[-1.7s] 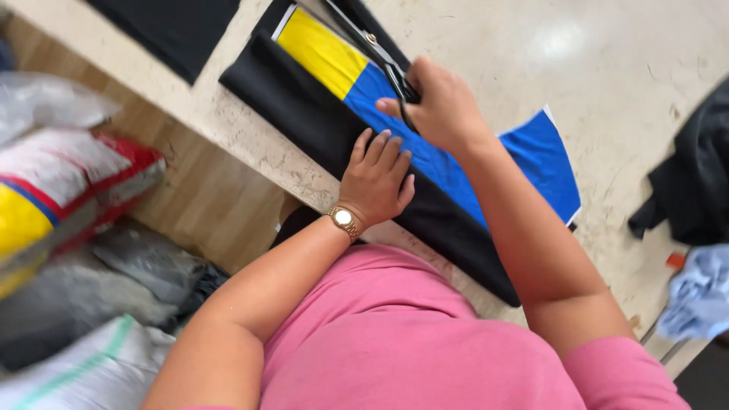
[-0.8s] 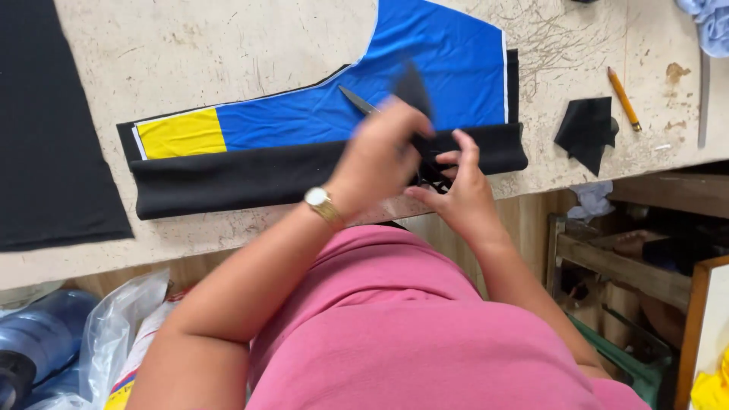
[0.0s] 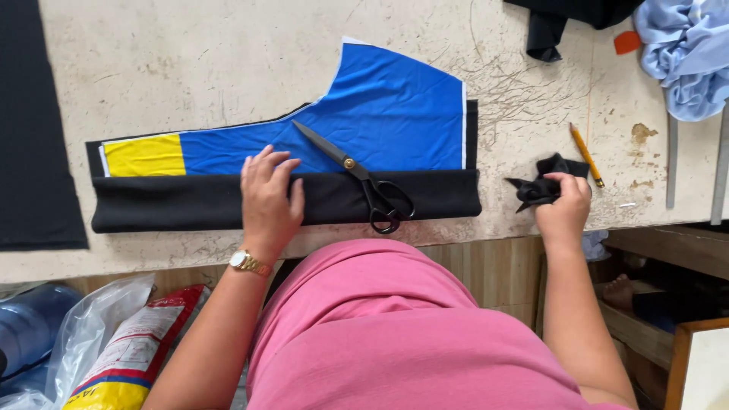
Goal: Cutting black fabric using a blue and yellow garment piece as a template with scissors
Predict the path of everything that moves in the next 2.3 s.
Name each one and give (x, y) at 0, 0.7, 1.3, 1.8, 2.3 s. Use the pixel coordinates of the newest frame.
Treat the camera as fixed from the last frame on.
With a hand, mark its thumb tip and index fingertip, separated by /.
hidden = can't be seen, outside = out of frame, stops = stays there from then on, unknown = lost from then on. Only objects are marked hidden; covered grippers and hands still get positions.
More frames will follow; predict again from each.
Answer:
black-handled tailor scissors: (351, 165) (351, 165) (347, 163) (539, 158) hidden
small black fabric scrap: (538, 187) (563, 162) (563, 162) (563, 162) hidden
left hand: (300, 181)/(299, 162) (363, 86)/(369, 62) (288, 135)/(284, 110) (297, 157)/(286, 138) (297, 158)/(283, 138)
right hand: (546, 199)/(548, 177) (424, 153)/(431, 130) (341, 173)/(354, 159) (529, 163)/(542, 151) (518, 32)/(523, 10)

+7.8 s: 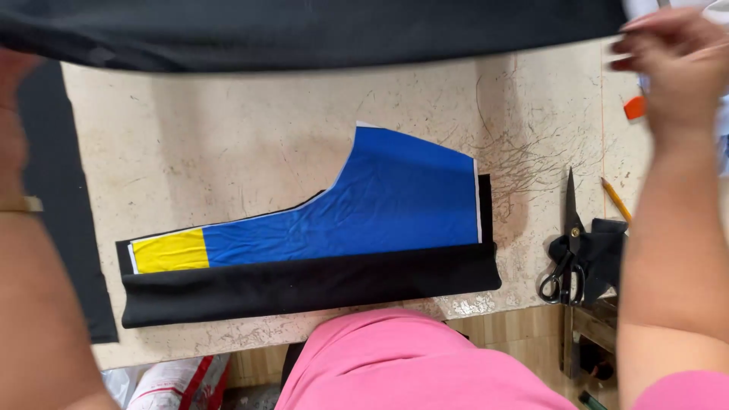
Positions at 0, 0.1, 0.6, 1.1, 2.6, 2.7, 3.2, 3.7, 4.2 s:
large black fabric sheet: (325, 28) (314, 48) (324, 63) (312, 85) (315, 98) (315, 98) (309, 109) (313, 129) (308, 130)
left hand: (5, 69)/(7, 41) (98, 67)/(71, 62) (226, 117)/(214, 80) (262, 139)/(258, 129) (274, 170)/(281, 169) (267, 161)/(269, 154) (259, 173)/(257, 147) (262, 205)/(258, 179) (322, 209)/(319, 204)
right hand: (628, 33)/(630, 30) (558, 62)/(562, 54) (524, 114)/(510, 94) (484, 130)/(490, 117) (478, 186)/(480, 180) (480, 178)/(482, 169) (497, 151)/(483, 134) (502, 176)/(493, 157) (480, 189)/(483, 185)

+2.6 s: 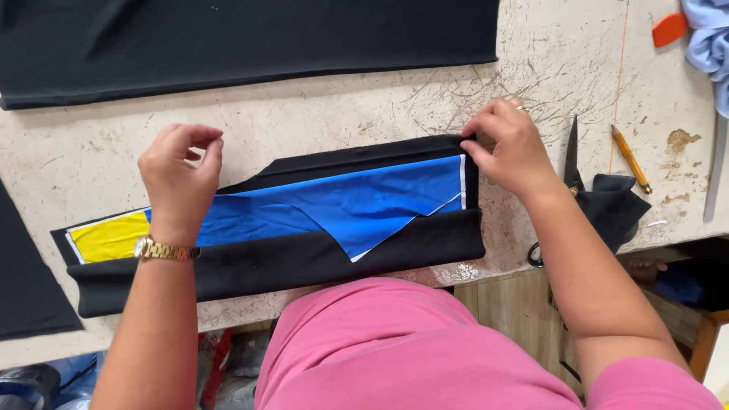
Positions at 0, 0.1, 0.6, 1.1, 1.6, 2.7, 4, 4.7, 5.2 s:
large black fabric sheet: (251, 40) (251, 40) (246, 55) (253, 83) (248, 85) (248, 85) (261, 98) stops
left hand: (213, 139)/(221, 137) (202, 128)/(203, 119) (198, 141)/(190, 109) (209, 179)/(198, 150) (282, 179)/(276, 174) (280, 181)/(281, 178) (275, 174)/(283, 174) (279, 163)/(282, 160) (245, 175)/(247, 164)
right hand: (463, 143)/(465, 136) (466, 133)/(468, 121) (487, 99)/(469, 77) (491, 130)/(481, 107) (467, 144)/(470, 141) (471, 151)/(470, 151) (481, 153)/(485, 148) (483, 141)/(500, 121) (496, 135)/(485, 116)

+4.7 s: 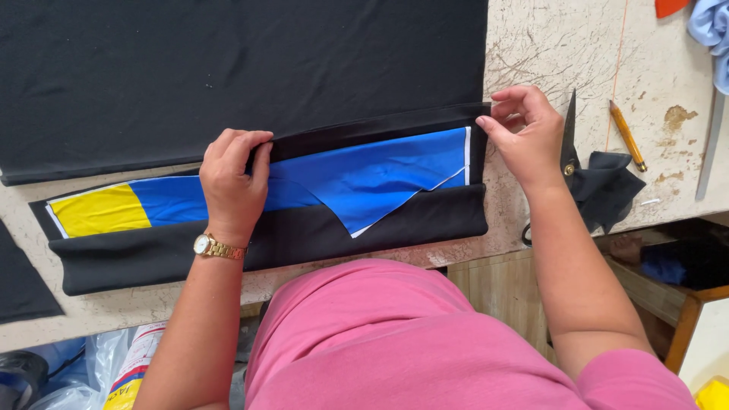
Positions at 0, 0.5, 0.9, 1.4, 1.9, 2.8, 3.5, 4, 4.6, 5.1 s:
blue and yellow garment piece: (313, 180) (313, 180) (313, 180) (313, 180) (313, 180) (313, 180) (313, 180) (313, 180) (314, 174) (349, 170)
left hand: (266, 140)/(270, 135) (231, 152)/(233, 139) (200, 160)/(191, 149) (160, 156)/(124, 124) (159, 138)/(127, 105) (150, 61)/(89, 13) (314, 47)/outside (320, 112)/(320, 88) (366, 213)/(361, 213) (349, 143)/(352, 142)
right hand: (479, 117)/(497, 97) (493, 111)/(482, 90) (476, 116)/(477, 91) (484, 116)/(473, 86) (482, 106)/(475, 84) (477, 35)/outside (357, 33)/outside (449, 48)/(469, 4) (394, 205)/(394, 181) (414, 152)/(415, 145)

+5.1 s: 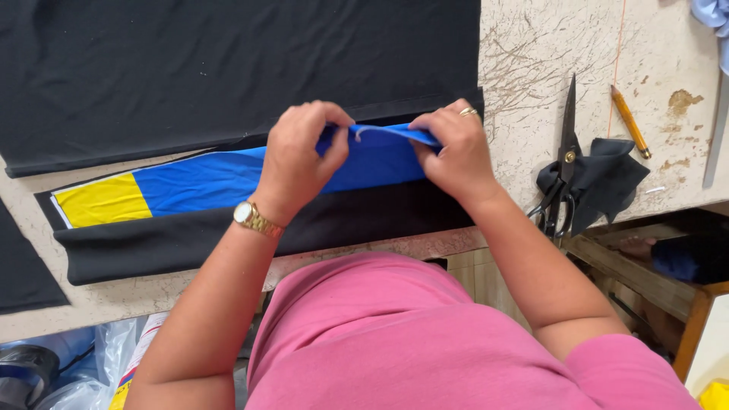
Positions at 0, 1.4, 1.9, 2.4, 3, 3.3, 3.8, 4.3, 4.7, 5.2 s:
black-handled tailor scissors: (568, 157) (568, 157) (568, 157) (568, 159) (497, 184) (343, 245) (139, 245) (155, 199) (156, 195) (158, 190)
large black fabric sheet: (239, 66) (239, 66) (239, 66) (239, 66) (239, 66) (73, 79) (18, 42) (23, 25) (30, 25) (31, 27)
blue and yellow garment piece: (347, 159) (343, 156) (313, 151) stops
left hand: (344, 127)/(346, 126) (338, 99)/(341, 72) (385, 115)/(388, 57) (391, 121)/(387, 60) (182, 159)/(197, 137) (165, 151)/(171, 147) (163, 139)/(158, 139) stops
right hand: (411, 138)/(411, 130) (437, 97)/(441, 87) (555, 187)/(568, 200) (534, 223)/(559, 209) (555, 246)/(509, 239) (405, 315)/(376, 288) (159, 299)/(157, 290) (148, 236)/(137, 229) (140, 230)/(133, 220) (128, 220)/(133, 218)

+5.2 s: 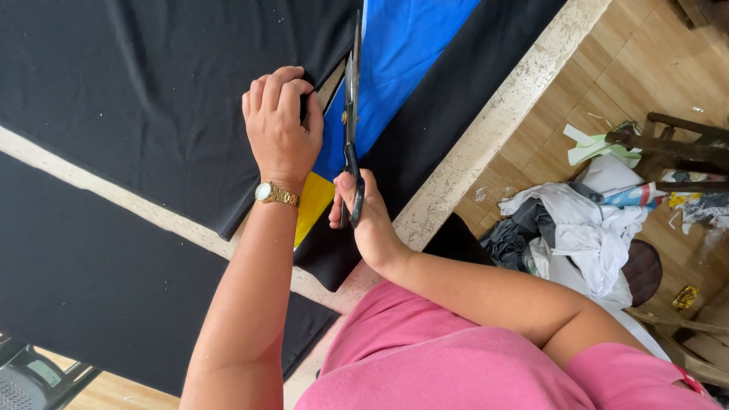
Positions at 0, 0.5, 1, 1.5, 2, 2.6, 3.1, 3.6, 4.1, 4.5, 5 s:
black-handled tailor scissors: (349, 118) (341, 127) (347, 108) (346, 106) (353, 88) (367, 75) (378, 52) (383, 21) outside outside outside
right hand: (344, 174)/(339, 187) (342, 186)/(330, 196) (348, 163)/(332, 174) (349, 161)/(332, 177) (360, 138)/(341, 159) (378, 126)/(370, 146) (391, 103)/(399, 123) (403, 63)/(408, 91) (403, 31)/(409, 66) (404, 23)/(413, 52) outside/(417, 19)

